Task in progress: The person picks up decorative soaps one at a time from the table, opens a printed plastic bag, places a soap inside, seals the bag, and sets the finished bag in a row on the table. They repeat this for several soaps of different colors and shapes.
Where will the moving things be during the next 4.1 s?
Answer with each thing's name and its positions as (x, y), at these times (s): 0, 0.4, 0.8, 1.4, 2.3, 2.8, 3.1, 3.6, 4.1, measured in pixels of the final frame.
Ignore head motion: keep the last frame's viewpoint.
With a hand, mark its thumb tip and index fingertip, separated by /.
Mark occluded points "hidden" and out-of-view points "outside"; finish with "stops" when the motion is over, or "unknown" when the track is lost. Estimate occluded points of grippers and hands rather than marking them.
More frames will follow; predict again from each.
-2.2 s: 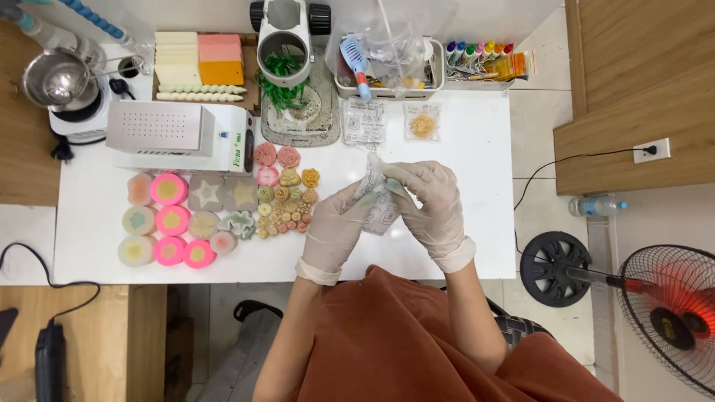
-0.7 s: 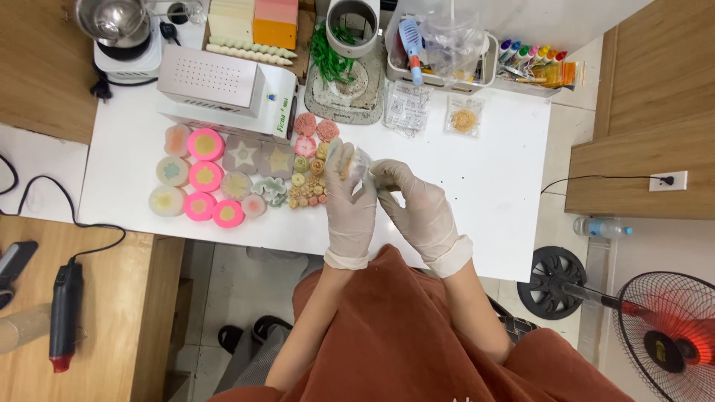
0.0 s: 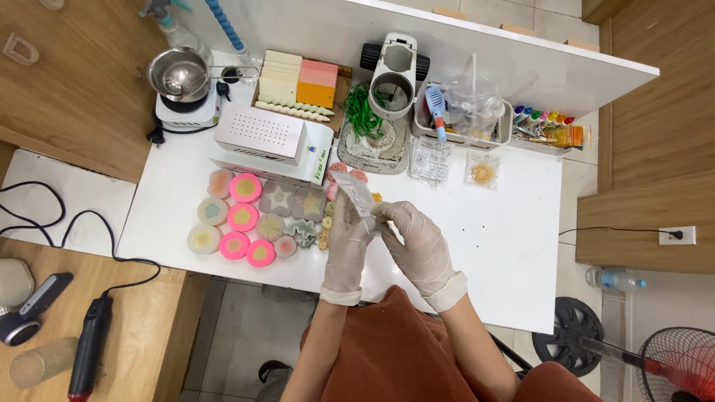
printed clear plastic bag: (354, 197) (349, 196) (345, 194) (331, 217) (336, 224) (342, 231) (349, 235) (346, 246) (289, 268)
left hand: (370, 222)/(352, 182) (370, 211)/(339, 173) (357, 218)/(319, 180) (343, 226)/(297, 201) (340, 230)/(302, 198) (334, 239)/(310, 204) (318, 234)/(330, 226) (324, 229)/(342, 227) (255, 260)/(278, 242)
right hand: (381, 227)/(378, 209) (372, 217)/(367, 202) (362, 227)/(361, 214) (350, 241)/(347, 228) (351, 222)/(354, 214) (360, 228)/(358, 221) (367, 236)/(364, 230) (356, 260)/(357, 226) (352, 183)/(368, 167)

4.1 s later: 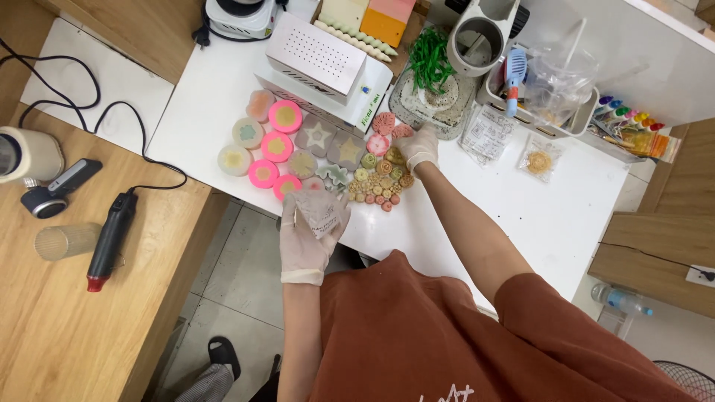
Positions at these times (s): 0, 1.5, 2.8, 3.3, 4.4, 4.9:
printed clear plastic bag: (318, 212) (426, 142) (481, 161) (482, 170) (572, 220) (570, 234)
pink flower-shaped soap: (402, 133) (447, 181) (486, 175) (491, 158) (564, 237) (564, 242)
left hand: (286, 196)/(312, 183) (403, 115)/(430, 95) (459, 136)/(479, 110) (477, 149)/(490, 121) (547, 188)/(542, 177) (544, 184)/(559, 175)
right hand: (396, 141)/(416, 128) (431, 198)/(463, 179) (475, 206)/(503, 186) (491, 231)/(516, 215) (610, 212)/(606, 200) (609, 223)/(616, 215)

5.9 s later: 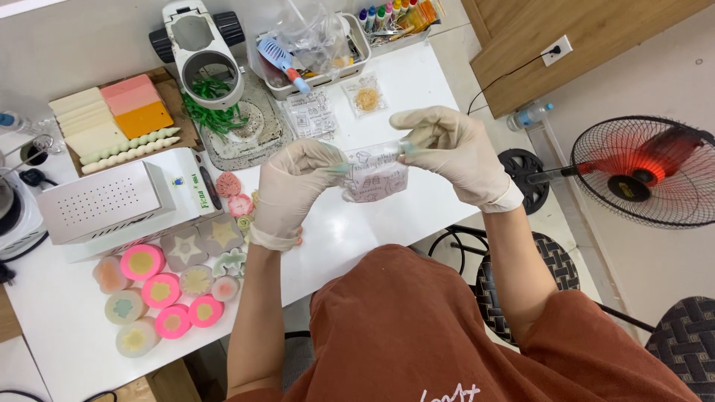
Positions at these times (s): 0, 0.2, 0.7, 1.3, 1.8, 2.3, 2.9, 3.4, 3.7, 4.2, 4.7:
printed clear plastic bag: (374, 174) (384, 149) (381, 169) (402, 164) (424, 151) (391, 94) (386, 92) (386, 90) (399, 98) (422, 130) (426, 140)
pink flower-shaped soap: (375, 182) (387, 153) (389, 163) (407, 161) (425, 150) (392, 98) (385, 95) (385, 94) (396, 102) (418, 136) (422, 146)
left hand: (341, 170)/(336, 161) (344, 154)/(321, 130) (355, 168)/(366, 161) (379, 161)/(389, 153) (394, 145)/(393, 155) (367, 178)/(362, 182) (368, 197)/(363, 199) (381, 189)/(374, 191) (389, 161)/(378, 159) (408, 124)/(387, 103) (405, 137)/(394, 111)
right hand: (406, 159)/(400, 126) (405, 145)/(408, 114) (381, 219)/(380, 188) (420, 144)/(420, 143) (433, 128)/(427, 138) (407, 97)/(402, 98) (411, 88)/(414, 86) (393, 74)/(394, 74) (408, 85)/(411, 82) (432, 110)/(434, 108) (443, 116)/(433, 103)

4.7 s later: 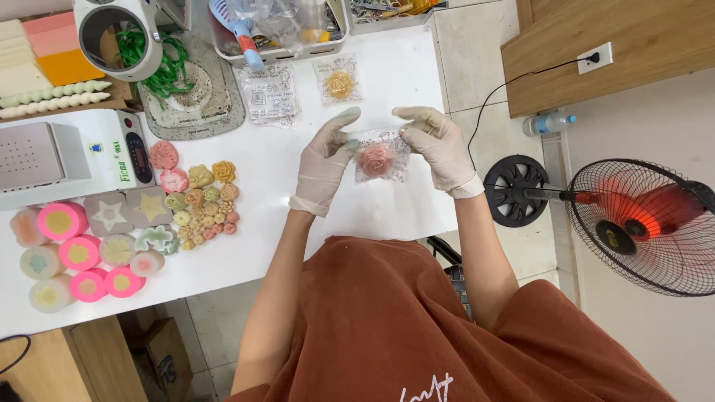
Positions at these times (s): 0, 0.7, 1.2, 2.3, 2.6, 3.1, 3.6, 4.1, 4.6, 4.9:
printed clear plastic bag: (380, 155) (387, 149) (393, 124) (387, 96) (384, 87) (379, 58) (381, 57) (377, 58) (362, 69) (362, 69)
pink flower-shaped soap: (374, 161) (383, 151) (392, 128) (383, 100) (379, 92) (378, 62) (378, 62) (374, 64) (360, 72) (360, 72)
left hand: (356, 147)/(351, 112) (363, 139)/(366, 139) (370, 109)/(373, 115) (364, 91)/(367, 99) (366, 78)/(367, 93) (373, 88)/(352, 78) (372, 98)/(367, 52) (372, 108)/(365, 63) (338, 202)/(312, 168) (313, 222)/(282, 193)
right hand: (402, 133)/(397, 113) (411, 131)/(409, 133) (408, 98)/(405, 104) (412, 86)/(404, 91) (399, 75)/(397, 77) (391, 57)/(391, 58) (389, 55)/(393, 56) (407, 60)/(412, 48) (418, 104)/(416, 93) (379, 130)/(377, 119)

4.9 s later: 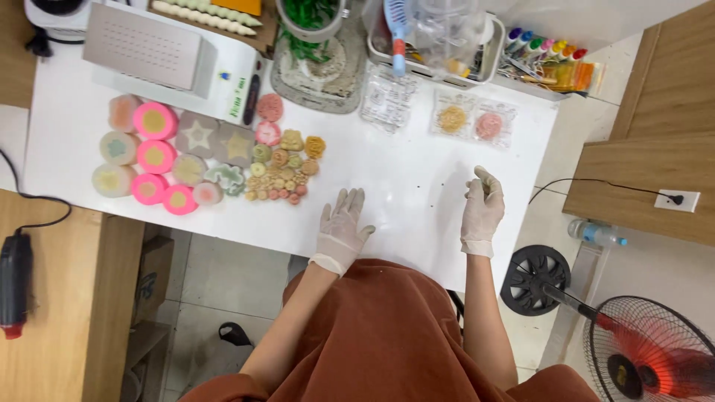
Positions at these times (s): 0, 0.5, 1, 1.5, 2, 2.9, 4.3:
printed clear plastic bag: (388, 100) (388, 100) (388, 100) (393, 94) (386, 105) (335, 189) (364, 148)
left hand: (370, 229)/(358, 190) (250, 212)/(236, 185) (219, 207)/(210, 179) (257, 198)/(250, 171) (332, 188)/(327, 157) (335, 185)/(359, 171) (357, 162)/(376, 164)
right hand: (475, 182)/(477, 170) (369, 135)/(378, 106) (399, 114)/(400, 101) (394, 109)/(402, 107) (404, 111)/(404, 109) (379, 178)/(381, 167) (327, 200)/(328, 179)

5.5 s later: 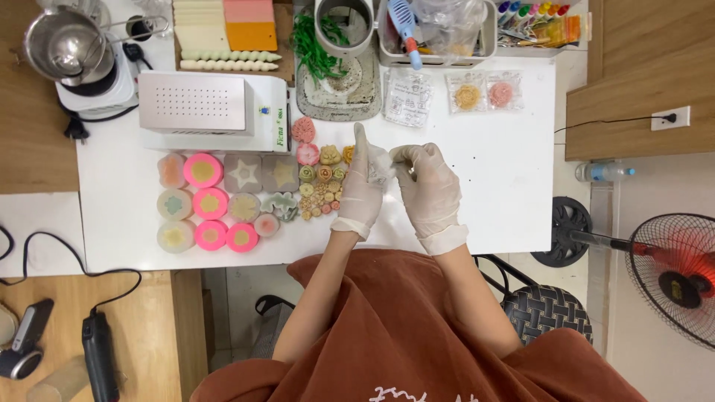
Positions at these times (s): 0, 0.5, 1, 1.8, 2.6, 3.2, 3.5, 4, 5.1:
printed clear plastic bag: (380, 166) (345, 184) (234, 196) (196, 185) (207, 178) (289, 143) (315, 148) (347, 139) (366, 146)
pink flower-shaped soap: (304, 131) (304, 131) (304, 131) (303, 129) (295, 113) (317, 203) (358, 187) (375, 159) (360, 136)
left hand: (374, 185)/(357, 127) (304, 152)/(344, 152) (186, 178)/(224, 164) (146, 172)/(188, 151) (160, 162)/(200, 142) (235, 132)/(248, 88) (270, 153)/(276, 86) (315, 153)/(307, 81) (344, 132)/(359, 107)
right hand: (398, 164)/(398, 155) (350, 173)/(349, 164) (332, 132)/(331, 121) (317, 131)/(302, 112) (305, 137)/(298, 101) (312, 236)/(317, 183) (346, 216)/(367, 168) (388, 196)/(402, 150) (424, 171)/(450, 143)

